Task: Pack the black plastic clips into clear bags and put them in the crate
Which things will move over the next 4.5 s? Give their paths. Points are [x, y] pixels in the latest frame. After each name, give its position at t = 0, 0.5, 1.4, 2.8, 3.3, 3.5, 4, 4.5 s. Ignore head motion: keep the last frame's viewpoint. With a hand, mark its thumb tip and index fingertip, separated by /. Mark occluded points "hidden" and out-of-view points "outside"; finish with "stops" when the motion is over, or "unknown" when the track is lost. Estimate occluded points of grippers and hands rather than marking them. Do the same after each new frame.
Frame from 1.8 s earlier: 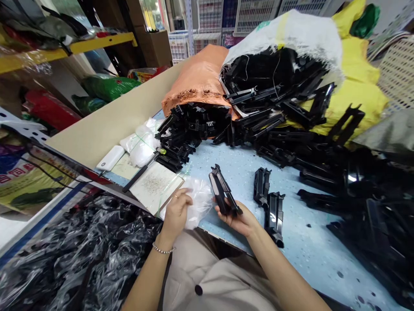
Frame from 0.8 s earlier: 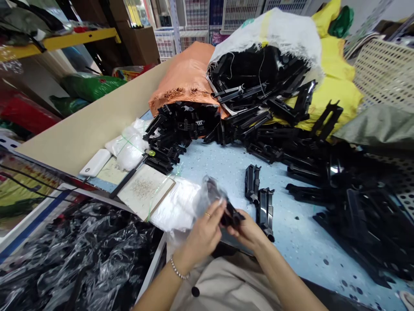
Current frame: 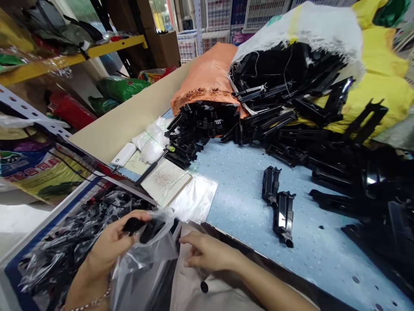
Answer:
black plastic clip: [270, 185] [270, 185] [270, 185] [241, 218] [242, 220] [262, 218] [199, 222] hidden
black plastic clip: [283, 216] [283, 216] [283, 216] [283, 216] [283, 216] [283, 216] [283, 216] [267, 216]
clear plastic bag: hidden [171, 241] [223, 213] [208, 210] [207, 215] [212, 199] [201, 214] hidden
left hand: [147, 231]/[149, 218] [177, 225]/[181, 206] [225, 203]/[220, 205] [212, 204]/[219, 181] [210, 201]/[213, 179] [209, 201]/[213, 179] [188, 247]/[209, 240] [180, 220]/[186, 207]
right hand: [185, 270]/[176, 244] [190, 236]/[188, 205] [232, 194]/[233, 194] [245, 222]/[248, 230] [255, 229]/[251, 230] [262, 227]/[257, 229] [237, 231]/[224, 222] [280, 205]/[266, 202]

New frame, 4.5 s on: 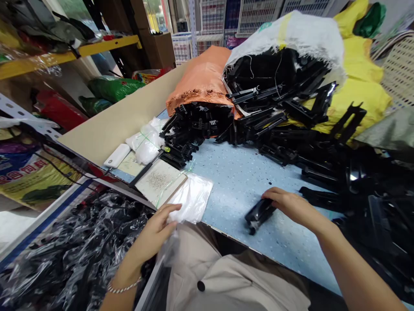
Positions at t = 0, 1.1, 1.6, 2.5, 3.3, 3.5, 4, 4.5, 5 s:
black plastic clip: [260, 213] [250, 197] [245, 217] [238, 208] [228, 200] [181, 233] hidden hidden hidden
black plastic clip: [322, 199] [322, 199] [322, 199] [322, 199] [322, 199] [322, 199] [284, 193] [232, 219] [225, 205]
clear plastic bag: [181, 207] [223, 213] [224, 193] [208, 190] [226, 196] [184, 231] hidden hidden hidden
left hand: [175, 220]/[181, 207] [208, 205]/[220, 204] [218, 200]/[222, 181] [207, 196]/[209, 179] [230, 235]/[243, 214] [185, 250]/[192, 241] [180, 238]/[183, 234] [240, 208]/[241, 202] [225, 192]/[232, 198]
right hand: [272, 202]/[259, 200] [244, 206]/[239, 207] [254, 233]/[243, 236] [247, 222]/[234, 227] [229, 218]/[226, 220] [262, 214]/[253, 201] [285, 197]/[281, 182] [246, 193]/[245, 200] [234, 225]/[237, 228]

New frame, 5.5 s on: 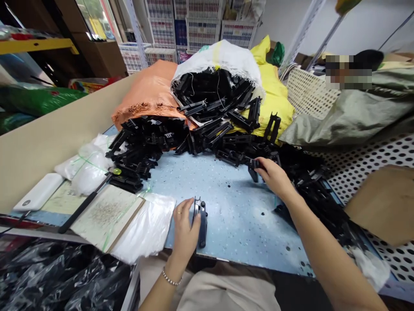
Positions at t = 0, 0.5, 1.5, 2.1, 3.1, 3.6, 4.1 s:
black plastic clip: [200, 223] hidden hidden hidden [213, 209] stops
black plastic clip: [262, 166] [203, 220] [185, 231] [188, 235] [196, 225] [211, 233] [211, 233]
black plastic clip: hidden [235, 179] [235, 179] [235, 179] [237, 177] [204, 218] [188, 218]
left hand: [199, 214]/[196, 199] [197, 201]/[214, 205] [188, 209]/[202, 217] [190, 215]/[196, 218] [188, 215]/[187, 205] [213, 208]/[211, 197] [191, 200]/[193, 197]
right hand: [256, 169]/[254, 163] [216, 194]/[214, 190] [202, 209]/[205, 211] [200, 198]/[202, 212] [234, 183]/[238, 174] [221, 206]/[218, 203] [198, 230]/[203, 233]

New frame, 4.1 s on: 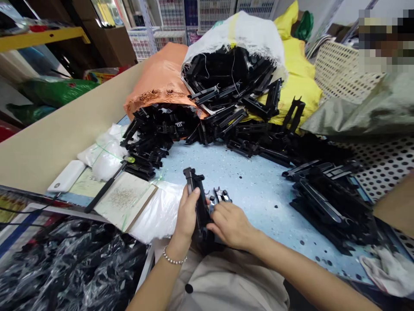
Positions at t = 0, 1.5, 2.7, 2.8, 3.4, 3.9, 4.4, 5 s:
black plastic clip: [199, 207] hidden hidden hidden [224, 202] stops
black plastic clip: hidden [199, 209] [197, 200] stops
black plastic clip: hidden hidden [220, 220] [218, 216] [186, 203] [213, 204] [195, 202] [193, 200]
left hand: [202, 190]/[203, 188] [202, 195]/[200, 186] [225, 208]/[225, 195] [223, 206]/[219, 191] [187, 197]/[186, 188] [187, 209]/[190, 198] [164, 205]/[165, 209] [155, 206]/[153, 207]
right hand: [209, 220]/[213, 223] [212, 211]/[213, 218] [231, 196]/[230, 195] [229, 194]/[228, 200] [231, 207]/[229, 199] [214, 223]/[210, 215] [199, 217]/[196, 217] [196, 212]/[193, 214]

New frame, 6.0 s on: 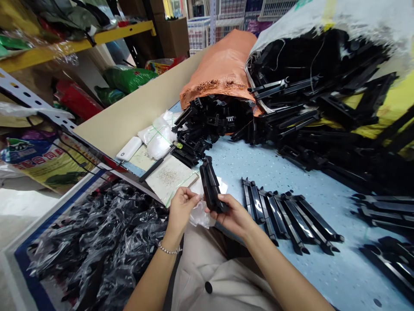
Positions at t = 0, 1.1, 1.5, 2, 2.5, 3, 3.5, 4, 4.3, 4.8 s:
black plastic clip: [252, 200] [252, 200] [252, 200] [252, 200] [252, 200] [252, 200] [238, 193] [227, 193] [227, 214] [222, 210]
black plastic clip: [212, 186] [230, 220] [228, 205] [164, 266] hidden hidden hidden hidden hidden hidden
clear plastic bag: [201, 213] [205, 206] [224, 198] [167, 253] hidden hidden hidden hidden hidden hidden
clear plastic bag: hidden hidden hidden hidden [207, 200] [207, 200] [209, 200] [207, 202] [206, 208] [202, 207]
left hand: [200, 195]/[192, 194] [200, 202]/[204, 185] [218, 235]/[236, 212] [167, 272]/[172, 276] unknown
right hand: [216, 196]/[210, 196] [244, 223]/[231, 235] [234, 213]/[231, 219] [210, 284]/[196, 259] [249, 218]/[240, 212] [254, 194]/[256, 192] [238, 202]/[233, 197] [234, 205]/[233, 206] [231, 221]/[229, 221] [225, 218]/[219, 212]

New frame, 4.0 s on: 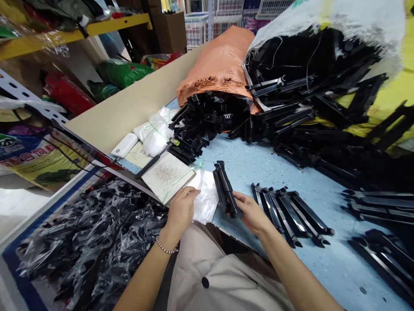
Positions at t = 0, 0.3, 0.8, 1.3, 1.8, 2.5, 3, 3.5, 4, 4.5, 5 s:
black plastic clip: [267, 207] [267, 207] [267, 207] [267, 207] [267, 207] [241, 196] [219, 188] [231, 191] [229, 201] [214, 208] hidden
black plastic clip: [225, 189] [224, 210] [219, 206] [179, 271] hidden hidden hidden hidden hidden hidden hidden
clear plastic bag: [204, 199] [204, 204] [199, 204] [182, 256] hidden hidden hidden hidden hidden hidden hidden
clear plastic bag: hidden hidden hidden hidden [201, 196] [206, 196] [200, 205] [205, 197] [218, 194] [207, 197] hidden
left hand: [191, 198]/[201, 194] [201, 204]/[211, 186] [187, 214]/[199, 195] [181, 290]/[194, 275] [170, 221]/[171, 224] [198, 191]/[192, 190] [202, 198]/[189, 195] [195, 197]/[205, 192] [217, 222]/[235, 203] [219, 238]/[225, 227] [140, 222]/[141, 217]
right hand: [231, 202]/[231, 203] [228, 218]/[226, 217] [222, 215]/[216, 210] [223, 261]/[209, 243] [272, 219]/[272, 213] [239, 205]/[231, 202] [217, 198]/[211, 195] [236, 201]/[234, 199] [227, 212]/[225, 212] [215, 200]/[218, 188] [229, 187]/[224, 191]

